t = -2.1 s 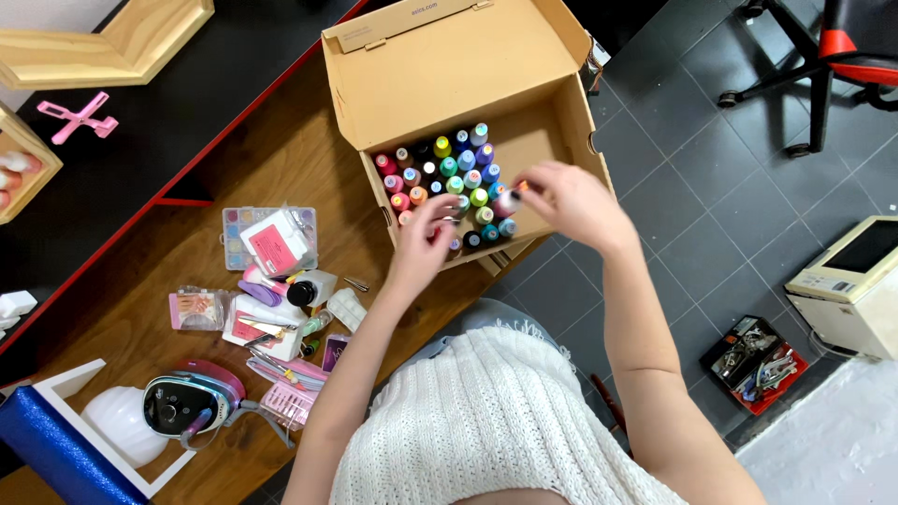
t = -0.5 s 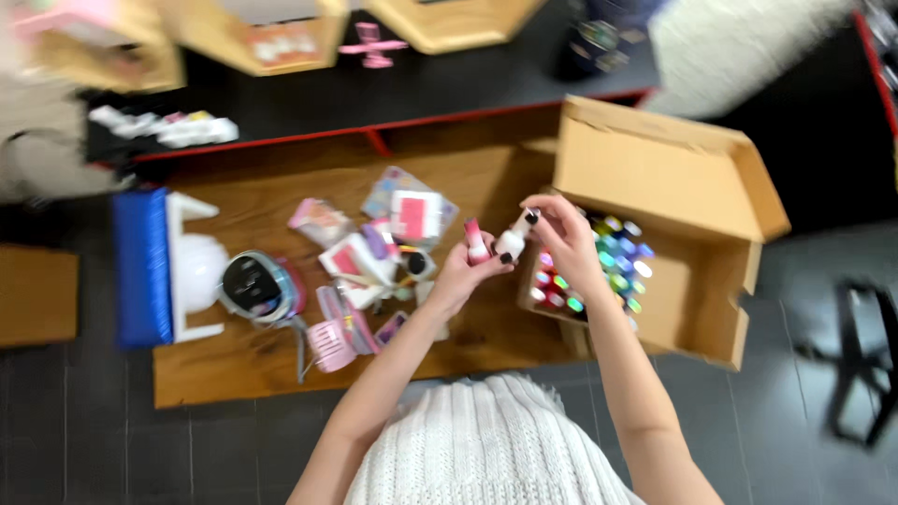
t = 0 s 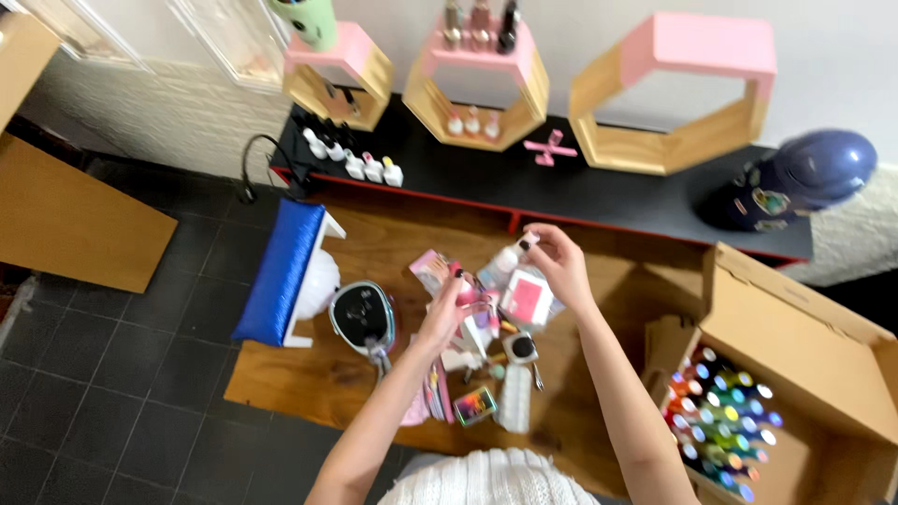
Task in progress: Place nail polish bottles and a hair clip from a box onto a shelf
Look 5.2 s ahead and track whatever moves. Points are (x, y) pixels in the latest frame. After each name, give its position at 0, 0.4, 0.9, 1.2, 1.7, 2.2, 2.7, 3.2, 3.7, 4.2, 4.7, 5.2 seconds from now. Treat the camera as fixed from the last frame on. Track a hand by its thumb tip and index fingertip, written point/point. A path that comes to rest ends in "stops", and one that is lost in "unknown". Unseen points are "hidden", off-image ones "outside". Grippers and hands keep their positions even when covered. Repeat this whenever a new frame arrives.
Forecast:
pink-capped nail polish bottle: (462, 288) (431, 158) (461, 91) (459, 94) (471, 105) (468, 108) (468, 108) (468, 108) (468, 108) (468, 108) (468, 108) hidden
pale nude nail polish bottle: (511, 257) (476, 141) (491, 95) (491, 98) (493, 105) (488, 112) (488, 112) (488, 112) (488, 112) (488, 112) (488, 112) hidden
left hand: (460, 272)/(472, 280) (438, 151)/(439, 144) (466, 92)/(466, 79) (465, 83)/(465, 81) (476, 106)/(473, 100) (457, 100)/(458, 103) (456, 124)/(454, 110) (453, 129)/(451, 108) (453, 196)/(446, 184) (451, 366)/(448, 361) (500, 402)/(497, 397) (573, 432)/(567, 428)
right hand: (524, 246)/(527, 229) (487, 129)/(491, 118) (497, 92)/(506, 78) (496, 94)/(507, 78) (489, 108)/(498, 98) (497, 124)/(499, 114) (489, 123)/(495, 102) (483, 122)/(482, 111) (481, 159)/(479, 157) (652, 494)/(577, 424) outside outside

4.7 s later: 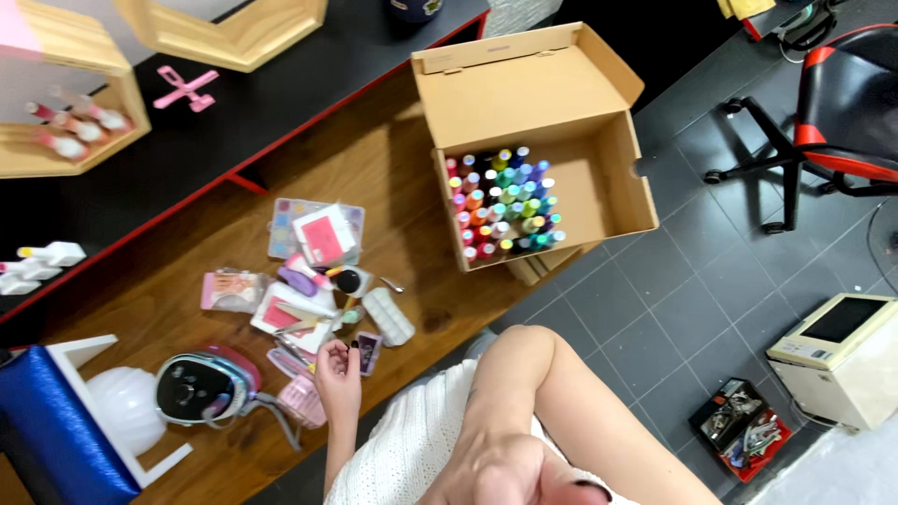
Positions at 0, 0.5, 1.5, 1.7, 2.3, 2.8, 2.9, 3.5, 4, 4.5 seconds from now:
navy blue nail polish bottle: (519, 157) (519, 157) (519, 157) (534, 152) (534, 208) (492, 233) (492, 230) (513, 227) (487, 236) (470, 253)
light blue nail polish bottle: (522, 174) (522, 174) (522, 174) (522, 174) (525, 177) (527, 179) (530, 175) (540, 223) (507, 234) (481, 240)
pale lavender-blue nail polish bottle: (526, 191) (526, 191) (526, 191) (526, 191) (526, 191) (526, 191) (526, 191) (529, 193) (531, 195) (553, 183)
left hand: (353, 350)/(347, 349) (421, 317)/(414, 319) (455, 268)/(449, 268) (462, 258)/(454, 255) (537, 219)/(531, 201) (505, 233)/(499, 226) (505, 228)/(500, 223) (541, 232)/(521, 238) (515, 226)/(492, 219) (482, 234)/(473, 223)
right hand: (588, 405)/(496, 422) (788, 289)/(705, 328) (532, 159)/(524, 151) (541, 153)/(534, 143) (546, 187)/(534, 176) (537, 179)/(531, 168) (541, 173)/(534, 161) (550, 206)/(542, 198) (541, 198)/(536, 187) (560, 160)/(548, 154)

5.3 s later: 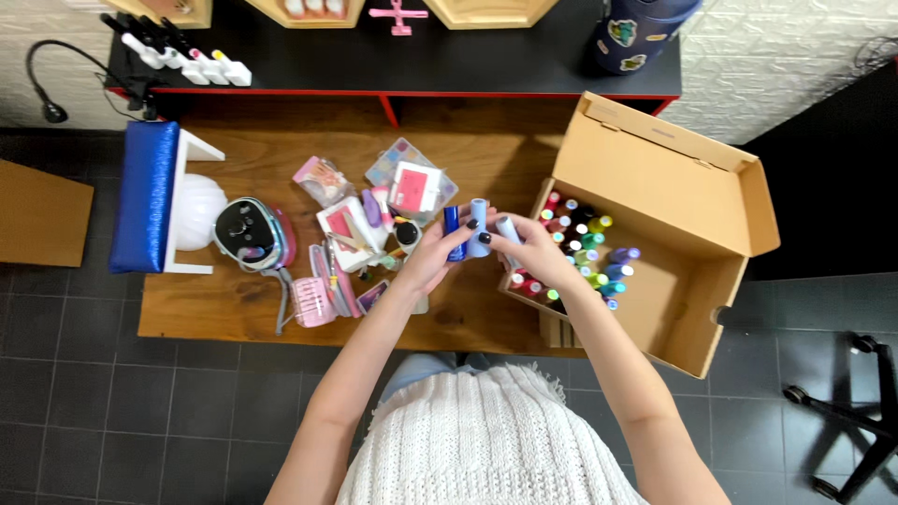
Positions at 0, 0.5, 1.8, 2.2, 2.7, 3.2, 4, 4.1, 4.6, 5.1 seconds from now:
navy blue nail polish bottle: (453, 234) (408, 190) outside outside outside outside outside outside outside hidden
light blue nail polish bottle: (478, 229) (444, 168) outside outside outside outside outside outside outside hidden
pale lavender-blue nail polish bottle: (508, 237) (470, 190) outside outside outside outside outside outside outside hidden
left hand: (477, 222)/(477, 202) (411, 177)/(421, 179) outside outside outside outside outside outside outside (519, 168)/(520, 162)
right hand: (486, 238)/(481, 224) (447, 178)/(447, 167) outside outside outside outside outside outside outside (684, 182)/(685, 172)

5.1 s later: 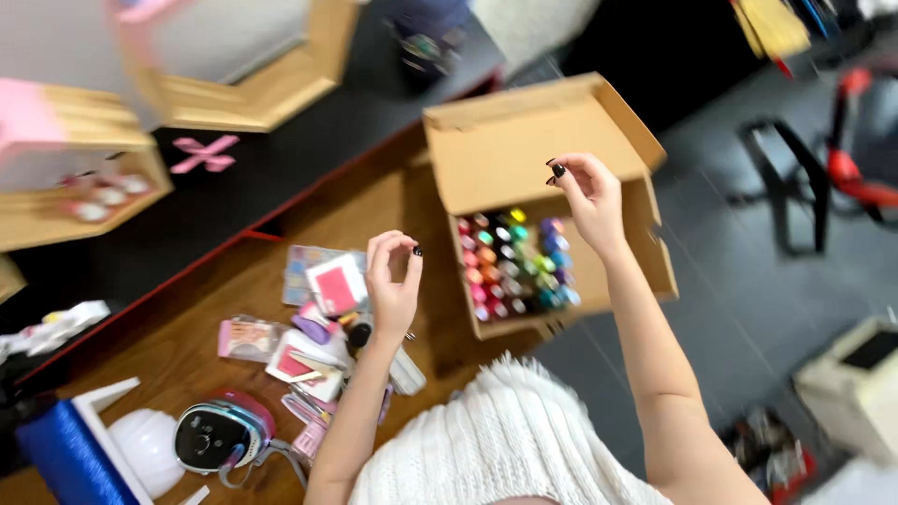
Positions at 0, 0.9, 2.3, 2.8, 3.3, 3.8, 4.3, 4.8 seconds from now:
purple nail polish bottle: (553, 227) (553, 251) (521, 293) (493, 299) (457, 300) (388, 297) (284, 263) (219, 224)
periwinkle blue nail polish bottle: (557, 244) hidden (547, 296) (511, 291) (477, 286) (408, 277) (306, 237) (241, 195)
turquoise nail polish bottle: (561, 261) (561, 261) (561, 261) (563, 270) (570, 248) (487, 158) outside outside
left hand: (414, 250)/(411, 246) (521, 281)/(526, 253) (540, 299)/(541, 279) (520, 294)/(517, 280) (479, 284)/(481, 272) (405, 277)/(416, 259) (307, 241)/(318, 217) (241, 198)/(246, 188)
right hand: (557, 169)/(553, 161) (558, 246)/(553, 235) (555, 279)/(546, 270) (579, 274)/(558, 262) (579, 242)/(571, 227) (481, 162)/(472, 150) outside outside

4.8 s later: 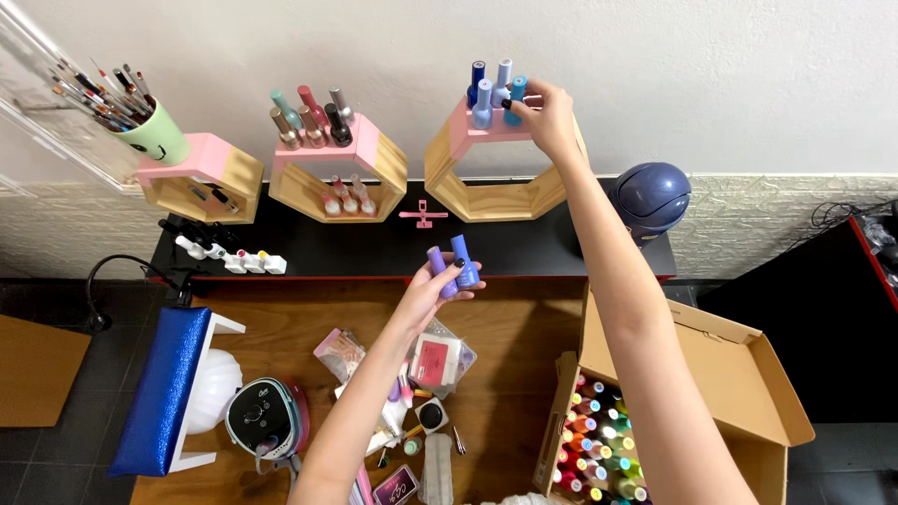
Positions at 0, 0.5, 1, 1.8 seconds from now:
purple nail polish bottle: (442, 272) (449, 256) (459, 237) (466, 225)
periwinkle blue nail polish bottle: (464, 262) (472, 246) (485, 226) (544, 98)
left hand: (459, 263)/(464, 259) (466, 246)/(474, 245) (481, 228)/(484, 223) (482, 233)/(477, 222)
right hand: (510, 101)/(504, 89) (507, 100)/(505, 97) (503, 191)/(489, 178) (537, 90)/(547, 83)

